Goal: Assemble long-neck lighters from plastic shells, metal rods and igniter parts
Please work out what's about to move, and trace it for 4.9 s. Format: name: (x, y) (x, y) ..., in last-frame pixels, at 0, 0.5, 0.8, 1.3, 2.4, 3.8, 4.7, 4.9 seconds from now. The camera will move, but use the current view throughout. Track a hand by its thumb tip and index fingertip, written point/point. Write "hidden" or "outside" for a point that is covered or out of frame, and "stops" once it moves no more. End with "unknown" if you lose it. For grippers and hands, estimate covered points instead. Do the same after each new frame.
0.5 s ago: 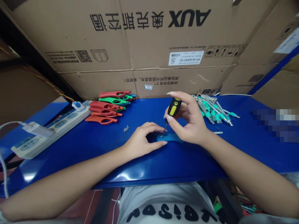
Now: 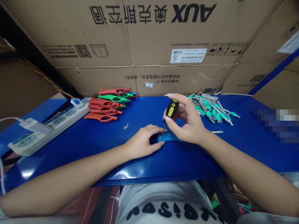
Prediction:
black and yellow screwdriver: (170, 113) (169, 115) (168, 117) (160, 113) (163, 118) (165, 118) (163, 116) (170, 118)
left hand: (164, 143)/(168, 133) (164, 144)/(169, 134) (164, 143)/(169, 135) (164, 143)/(168, 137) (165, 144)/(164, 139) stops
right hand: (165, 122)/(166, 96) (164, 125)/(166, 99) (164, 126)/(164, 101) (160, 121)/(153, 97) (161, 122)/(154, 105) (164, 118)/(154, 99) (168, 110)/(154, 98) (161, 118)/(159, 106)

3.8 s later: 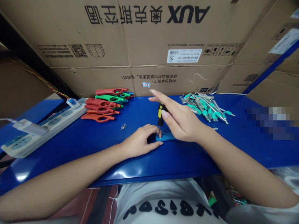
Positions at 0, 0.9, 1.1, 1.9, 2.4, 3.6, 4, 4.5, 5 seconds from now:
right hand: (160, 117)/(150, 99) (164, 110)/(150, 98) (158, 118)/(155, 106) (157, 118)/(153, 106) (158, 115)/(157, 104) (160, 115)/(152, 106) (161, 106)/(156, 99) (157, 115)/(155, 103) (158, 120)/(156, 108)

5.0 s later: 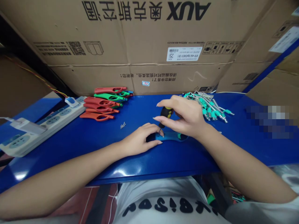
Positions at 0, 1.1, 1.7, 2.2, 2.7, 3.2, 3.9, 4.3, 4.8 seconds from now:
black and yellow screwdriver: (165, 116) (159, 116) (160, 121) (162, 116) (160, 119) (158, 117) (160, 117) (182, 105) (258, 76)
blue long-neck lighter: (171, 136) (171, 137) (171, 139) (172, 137) (172, 138) (171, 136) (170, 137) (167, 134) (146, 112)
left hand: (162, 143)/(163, 138) (162, 143)/(167, 134) (162, 143)/(165, 137) (162, 142)/(167, 134) (163, 142)/(168, 134) (163, 143)/(166, 134) (161, 143)/(161, 139) (153, 141)/(159, 132) (129, 113)/(136, 112)
right hand: (157, 118)/(155, 106) (160, 112)/(149, 102) (153, 126)/(150, 117) (153, 117)/(152, 111) (156, 114)/(151, 110) (160, 110)/(148, 104) (155, 115)/(147, 107) (170, 101)/(176, 94) (252, 74)/(260, 70)

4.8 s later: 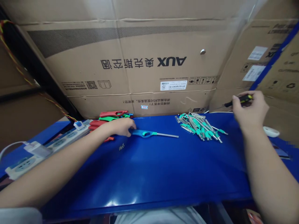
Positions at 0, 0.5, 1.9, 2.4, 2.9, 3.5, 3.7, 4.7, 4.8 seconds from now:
black and yellow screwdriver: (236, 101) hidden hidden (227, 131) stops
blue long-neck lighter: (144, 134) (144, 123) (146, 117) stops
dark red lighter shell half: (114, 114) (114, 114) (120, 113) (122, 109) (162, 147) (156, 144) (158, 144) stops
red lighter shell half: hidden hidden (121, 112) (123, 108) (164, 145) (157, 136) (163, 132) (160, 156) (159, 156)
left hand: (129, 134)/(135, 133) (131, 125)/(136, 123) (125, 113)/(119, 111) (125, 112)/(124, 112) (164, 153)/(167, 151) (148, 146)/(150, 133) (150, 148)/(151, 134) (156, 163)/(152, 156) (155, 163)/(151, 156)

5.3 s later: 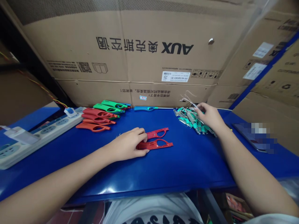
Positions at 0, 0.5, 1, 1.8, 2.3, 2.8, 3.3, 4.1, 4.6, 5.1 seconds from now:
metal rod with igniter wires: (198, 108) (172, 125) (172, 127) (174, 142) (173, 141) (173, 142) (173, 141) (170, 142) stops
left hand: (147, 150)/(145, 145) (153, 139)/(150, 128) (149, 135)/(149, 126) (150, 141)/(153, 142) (150, 142)/(152, 142) (150, 143)/(152, 143) (150, 143)/(152, 143) (151, 142)/(154, 143) stops
right hand: (194, 109)/(195, 111) (171, 127)/(168, 126) (171, 130)/(166, 129) (175, 145)/(177, 144) (173, 142)/(173, 143) (175, 143)/(172, 144) (176, 143)/(171, 144) (174, 143)/(174, 145) (176, 143)/(174, 146) (177, 144)/(176, 148)

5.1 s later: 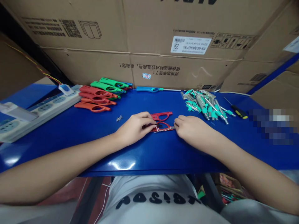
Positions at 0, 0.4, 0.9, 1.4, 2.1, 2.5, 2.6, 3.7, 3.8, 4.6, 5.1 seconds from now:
left hand: (156, 126)/(158, 127) (154, 126)/(157, 126) (154, 126)/(156, 127) (153, 125)/(155, 126) (153, 125)/(155, 126) (152, 126)/(155, 129) (152, 127)/(154, 130) (157, 134)/(161, 125) stops
right hand: (181, 129)/(179, 133) (179, 129)/(174, 128) (163, 131)/(163, 131) (162, 130)/(165, 128) (163, 130)/(166, 127) (162, 130)/(165, 127) (162, 130)/(165, 127) (164, 125)/(163, 127) stops

